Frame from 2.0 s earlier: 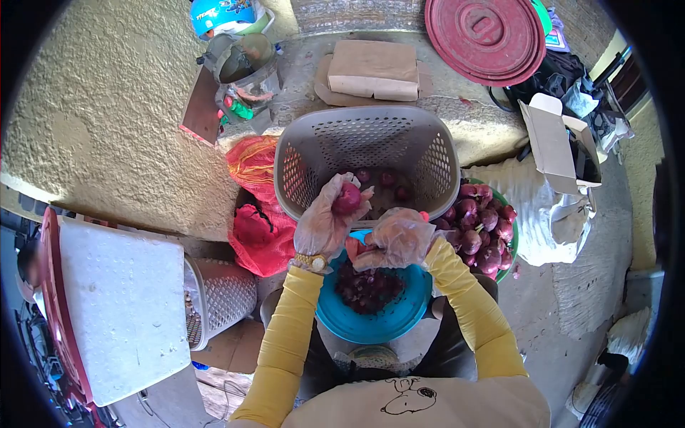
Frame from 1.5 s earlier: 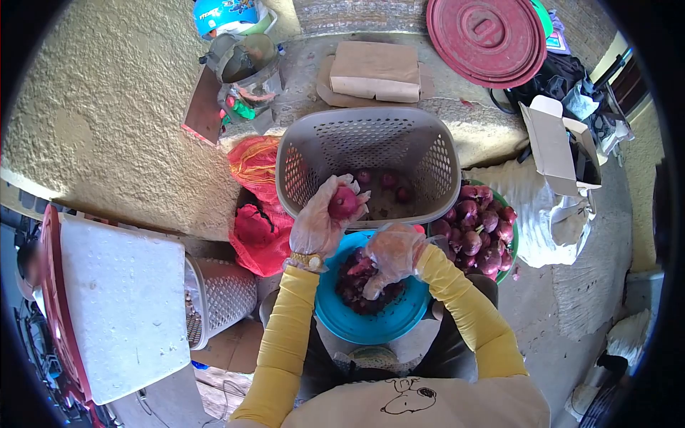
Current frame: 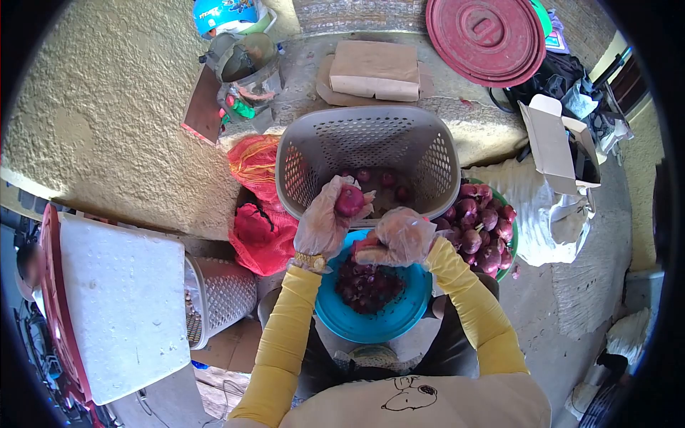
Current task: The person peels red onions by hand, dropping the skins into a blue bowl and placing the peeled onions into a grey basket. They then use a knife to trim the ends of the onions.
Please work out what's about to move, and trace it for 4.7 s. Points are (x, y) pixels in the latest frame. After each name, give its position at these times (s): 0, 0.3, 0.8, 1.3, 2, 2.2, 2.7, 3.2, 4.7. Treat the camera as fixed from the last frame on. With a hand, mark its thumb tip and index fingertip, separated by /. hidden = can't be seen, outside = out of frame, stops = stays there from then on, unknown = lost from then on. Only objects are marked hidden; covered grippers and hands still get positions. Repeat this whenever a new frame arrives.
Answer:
red onion: (349, 200) (339, 197) (335, 198) (332, 196) (330, 197) (330, 196) (354, 206) (344, 229) (344, 195)
small knife with pink handle: (372, 241) (371, 249) (367, 249) (371, 241) (370, 240) (366, 242) (385, 213) (389, 210) (394, 192)
left hand: (330, 181)/(350, 180) (319, 178)/(345, 178) (316, 179)/(341, 177) (311, 179)/(337, 175) (310, 178)/(335, 175) (309, 178)/(334, 175) (339, 186)/(362, 182) (358, 223)/(371, 202) (326, 179)/(349, 176)
right hand: (362, 264)/(378, 244) (355, 273)/(381, 254) (358, 271)/(381, 251) (358, 256)/(382, 250) (364, 276)/(379, 245) (359, 261)/(377, 246) (366, 240)/(383, 201) (372, 242)/(366, 222) (392, 195)/(382, 188)

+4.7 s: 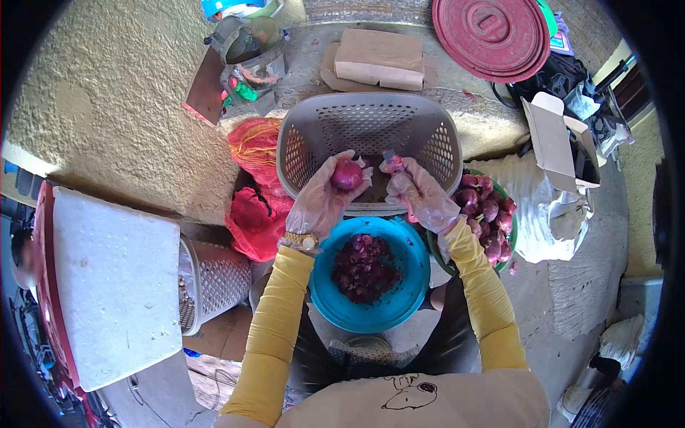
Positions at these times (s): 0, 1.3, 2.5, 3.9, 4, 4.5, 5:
red onion: (347, 174) (362, 186) (352, 175) (346, 165) (353, 145) (344, 99) (350, 109)
small knife with pink handle: (398, 173) (391, 190) (378, 232) (377, 217) (387, 190) (412, 123) (399, 236)
left hand: (329, 157)/(352, 156) (345, 164)/(372, 171) (335, 161)/(359, 167) (325, 138)/(356, 144) (328, 115)/(360, 126) (298, 67)/(353, 67) (312, 80)/(359, 90)
right hand: (396, 176)/(386, 169) (372, 198)/(386, 189) (361, 251)/(377, 236) (365, 259)/(382, 217) (367, 227)/(391, 185) (388, 152)/(422, 130) (364, 258)/(388, 251)

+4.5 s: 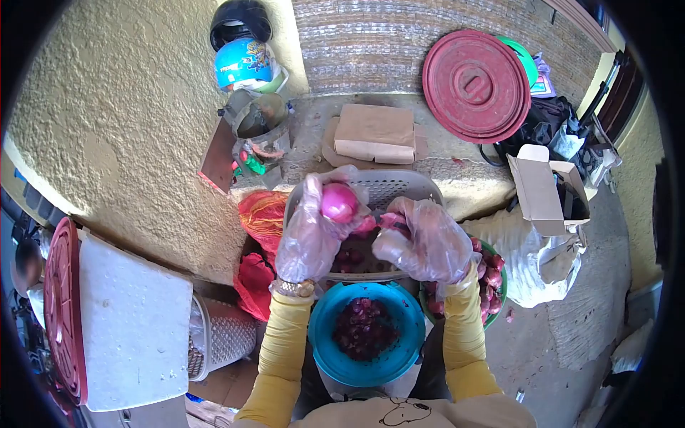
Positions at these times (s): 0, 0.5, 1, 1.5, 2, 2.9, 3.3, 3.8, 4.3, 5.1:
red onion: (338, 202) (344, 207) (352, 209) (364, 213) (364, 212) stops
small knife with pink handle: (390, 221) (391, 301) (397, 270) (404, 213) (398, 213) (400, 214) stops
left hand: (303, 178)/(346, 173) (314, 184)/(351, 189) (324, 186)/(360, 192) (338, 186)/(374, 193) (342, 188)/(376, 197) (350, 194)/(379, 201) (356, 198)/(376, 198) (343, 189)/(378, 199) (370, 221)/(365, 190) (370, 216)/(366, 193)
right hand: (370, 246)/(398, 225) (360, 320)/(382, 314) (366, 321)/(381, 319) (368, 244)/(410, 220) (367, 238)/(404, 214) (368, 233)/(403, 217) (369, 238)/(402, 217) (369, 239)/(402, 215) (375, 236)/(410, 211) (375, 232)/(406, 209)

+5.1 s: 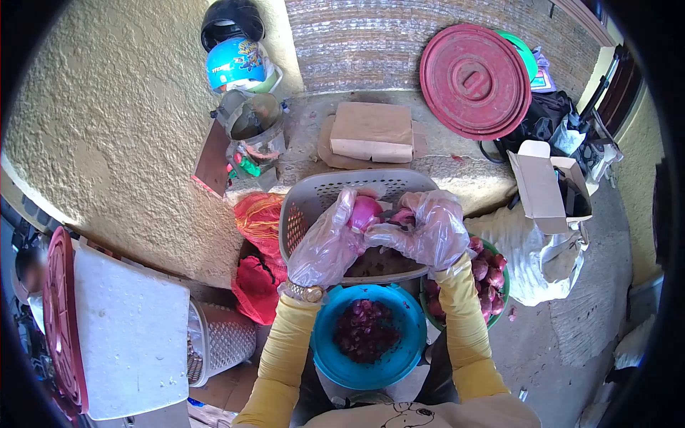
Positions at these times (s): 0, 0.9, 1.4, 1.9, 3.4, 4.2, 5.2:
small knife with pink handle: (402, 216) (402, 218) (396, 224) (405, 216) (394, 231) (398, 218) (393, 231)
left hand: (367, 220)/(362, 195) (363, 214)/(366, 197) (348, 202)/(366, 192) (338, 198)/(367, 195) (341, 193)/(371, 196) (345, 201)/(365, 193) (345, 195)/(372, 194)
right hand: (371, 238)/(404, 213) (374, 243)/(403, 210) (371, 244)/(397, 220) (376, 237)/(405, 211) (371, 254)/(396, 229) (363, 247)/(399, 217) (369, 249)/(396, 228)

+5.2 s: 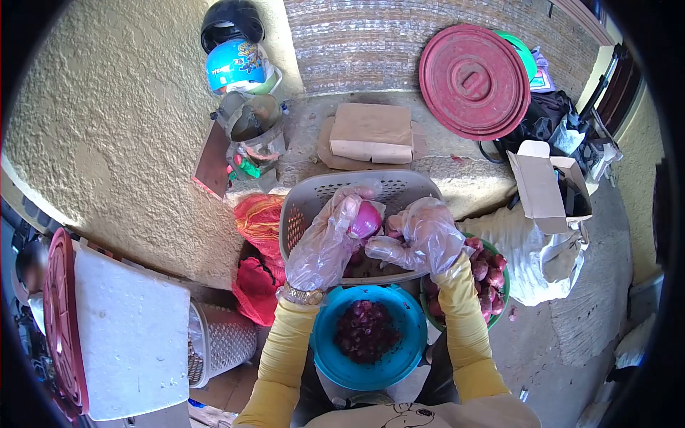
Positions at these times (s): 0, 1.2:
red onion: (364, 220) (353, 232)
left hand: (344, 196)/(372, 195) (345, 204)/(367, 215)

